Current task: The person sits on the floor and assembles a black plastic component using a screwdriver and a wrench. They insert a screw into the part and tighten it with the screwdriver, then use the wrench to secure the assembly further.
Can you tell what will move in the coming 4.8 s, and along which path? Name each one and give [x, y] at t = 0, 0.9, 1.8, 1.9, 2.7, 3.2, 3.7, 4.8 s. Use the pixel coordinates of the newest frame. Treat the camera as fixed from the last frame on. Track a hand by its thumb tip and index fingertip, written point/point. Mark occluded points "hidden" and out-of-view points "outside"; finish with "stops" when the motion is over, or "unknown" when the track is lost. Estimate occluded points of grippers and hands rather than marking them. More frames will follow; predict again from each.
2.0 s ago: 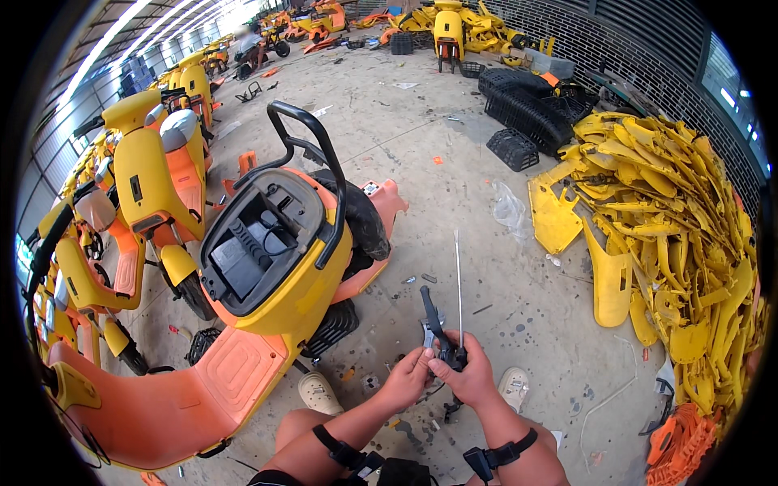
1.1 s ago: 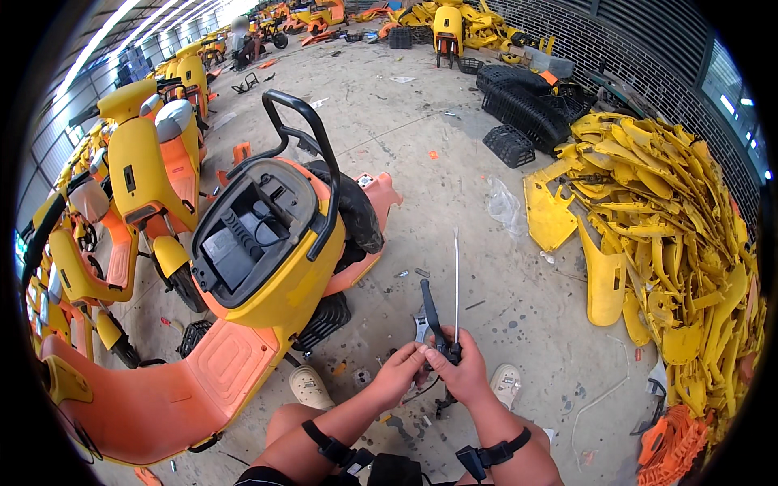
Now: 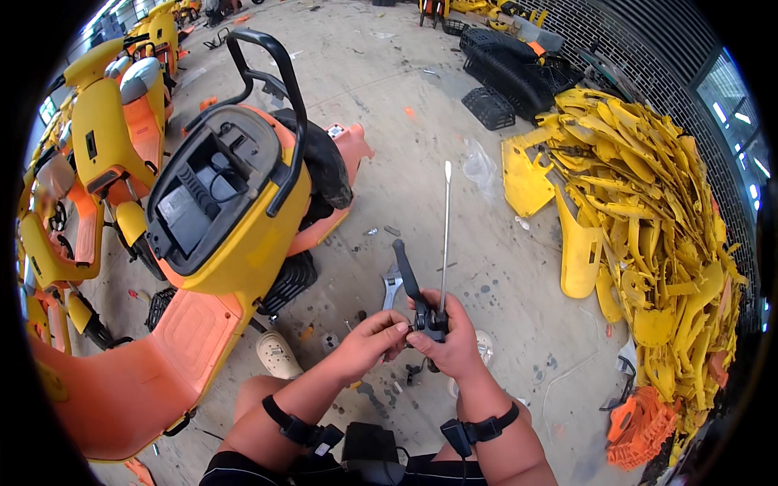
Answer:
long flathead screwdriver with black handle: [444, 258] [440, 254] [484, 269] [494, 273] [546, 310] [548, 304] [543, 310] [373, 277]
black brake lever: [410, 279] [398, 287] [458, 256] [468, 255] [522, 302] [524, 296] [519, 302] [331, 290]
black brake lever housing with wire: [430, 326] [421, 322] [452, 326] [469, 328] [530, 347] [530, 337] [527, 342] [390, 349]
left hand: [402, 317]/[405, 334] [401, 309]/[400, 332] [393, 304]/[401, 320] [386, 299]/[388, 310] [412, 350]/[409, 349] [427, 336]/[422, 336] [420, 332]/[413, 335] [342, 297]/[356, 295]
right hand: [407, 337]/[423, 294] [397, 346]/[419, 292] [470, 297]/[452, 280] [479, 291]/[465, 278] [530, 327]/[522, 324] [534, 319]/[526, 319] [527, 325]/[520, 323] [384, 312]/[359, 308]

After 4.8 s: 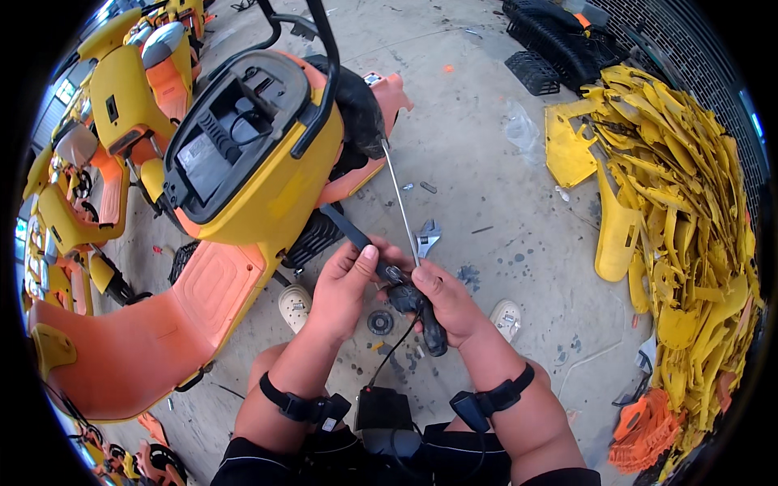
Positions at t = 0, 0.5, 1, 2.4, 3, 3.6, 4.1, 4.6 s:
long flathead screwdriver with black handle: [407, 228] [409, 236] [425, 246] [453, 277] [473, 252] [469, 248] [468, 247] [454, 249]
black brake lever: [359, 239] [347, 245] [362, 248] [377, 247] [397, 246] stops
black brake lever housing with wire: [419, 311] [422, 310] [429, 316] [389, 328] stops
left hand: [371, 248]/[386, 247] [353, 240]/[368, 243] [372, 239]/[382, 251] [387, 240]/[392, 248] [401, 246]/[414, 245] [408, 247]/[414, 245] [404, 245]/[411, 245] [400, 245]/[407, 247]
right hand: [416, 268]/[389, 262] [412, 270]/[395, 278] [418, 276]/[407, 279] [436, 287]/[444, 292] [446, 266]/[439, 264] [440, 264]/[435, 266] [440, 263]/[434, 264] [425, 277]/[427, 270]

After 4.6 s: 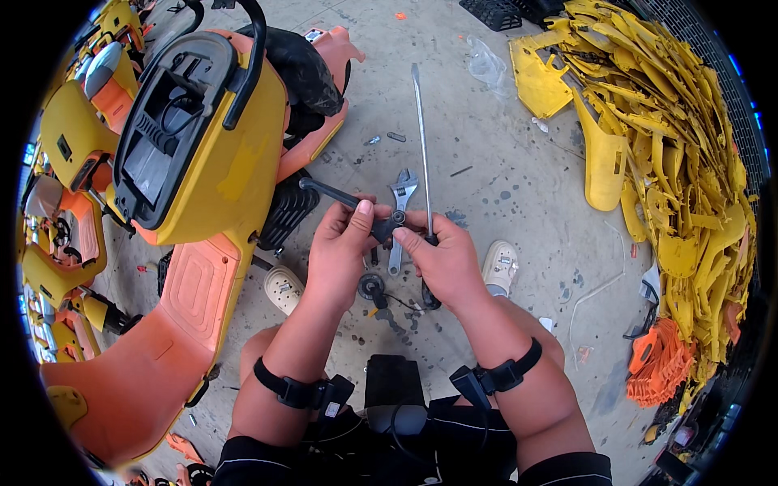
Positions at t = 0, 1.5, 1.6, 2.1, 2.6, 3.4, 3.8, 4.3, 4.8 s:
long flathead screwdriver with black handle: [428, 194] [413, 194] [414, 193] [427, 185] [427, 189] [374, 240] [379, 241] [362, 247] [364, 226]
black brake lever: [355, 203] [355, 209] [352, 207] [351, 199] [336, 194] [265, 192] [249, 187] [253, 188] [262, 193]
left hand: [364, 201]/[374, 201] [347, 197]/[371, 187] [344, 195]/[367, 183] [352, 190]/[369, 174] [334, 188]/[353, 180] [263, 179]/[274, 176] [252, 175]/[260, 171] [267, 176]/[269, 172] [276, 182]/[280, 177]
right hand: [400, 231]/[402, 222] [380, 245]/[388, 231] [380, 244]/[390, 231] [396, 233]/[401, 222] [408, 218]/[407, 215] [397, 267]/[398, 282] [392, 262]/[392, 280] [364, 267]/[360, 285] [372, 252]/[381, 257]

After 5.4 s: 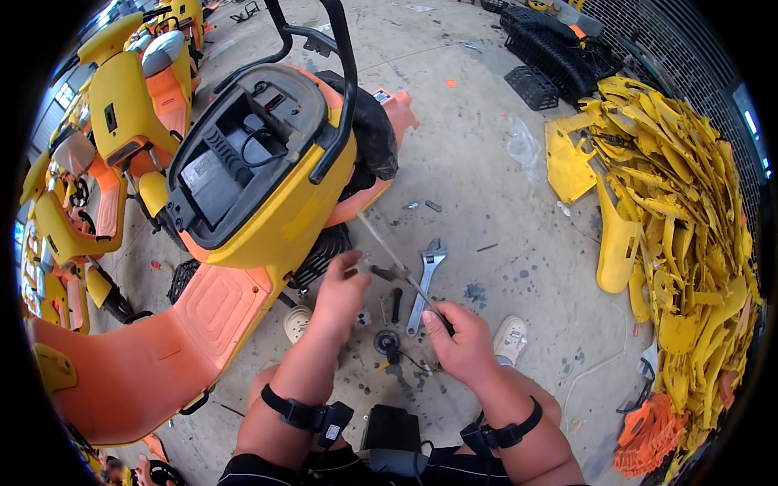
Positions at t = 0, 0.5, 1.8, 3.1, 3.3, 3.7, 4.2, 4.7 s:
long flathead screwdriver with black handle: [418, 289] [429, 291] [431, 338] [434, 330] [435, 340] [432, 331] [438, 293] [431, 301]
black brake lever: [362, 270] [413, 305] [402, 347] [419, 340] [419, 347] [423, 339] [429, 309] [428, 319]
left hand: [366, 278]/[359, 254] [425, 322]/[423, 304] [397, 354]/[380, 351] [412, 350]/[399, 346] [409, 356]/[398, 354] [409, 353]/[402, 350] [432, 323]/[417, 324] [451, 328]/[441, 330]
right hand: [427, 317]/[431, 318] [442, 330]/[441, 325] [453, 349]/[464, 350] [456, 350]/[457, 350] [452, 357]/[453, 356] [448, 353]/[449, 352] [457, 320]/[457, 311] [461, 325]/[452, 306]

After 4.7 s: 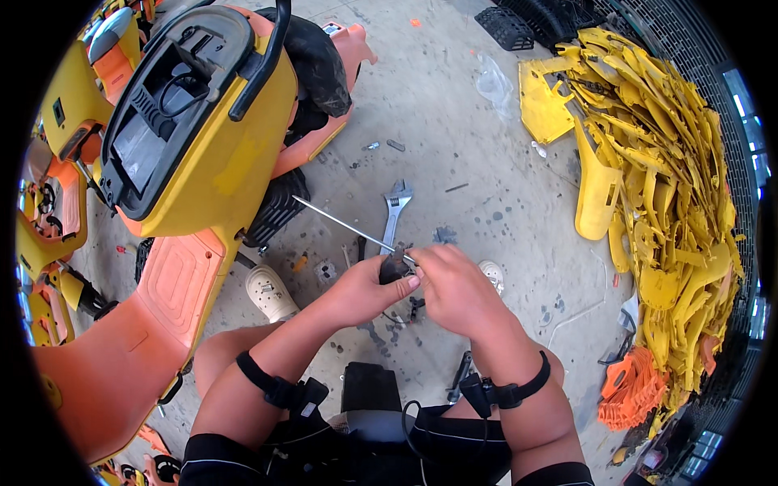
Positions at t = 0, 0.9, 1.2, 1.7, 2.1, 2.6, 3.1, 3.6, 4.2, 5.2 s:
long flathead screwdriver with black handle: [391, 249] [386, 243] [385, 242] [395, 249] [381, 248] [375, 267] [371, 285] [356, 335] [369, 284] [471, 214]
black brake lever: [390, 270] [377, 260] [374, 259] [382, 260] [376, 270] [380, 289] [385, 306] [384, 347] [368, 305] [371, 273]
left hand: [418, 280]/[406, 283] [397, 274]/[375, 272] [396, 270]/[371, 270] [399, 276]/[377, 278] [403, 280]/[392, 290] [413, 299]/[407, 308] [418, 305]/[398, 336] [418, 350]/[386, 377] [401, 306]/[377, 333] [381, 295]/[376, 275]
right hand: [429, 276]/[417, 254] [416, 279]/[408, 253] [415, 280]/[411, 252] [413, 288]/[414, 261] [415, 284]/[419, 267] [416, 294]/[428, 289] [419, 308]/[426, 299] [417, 338]/[420, 330] [419, 310]/[419, 300] [469, 250]/[462, 245]

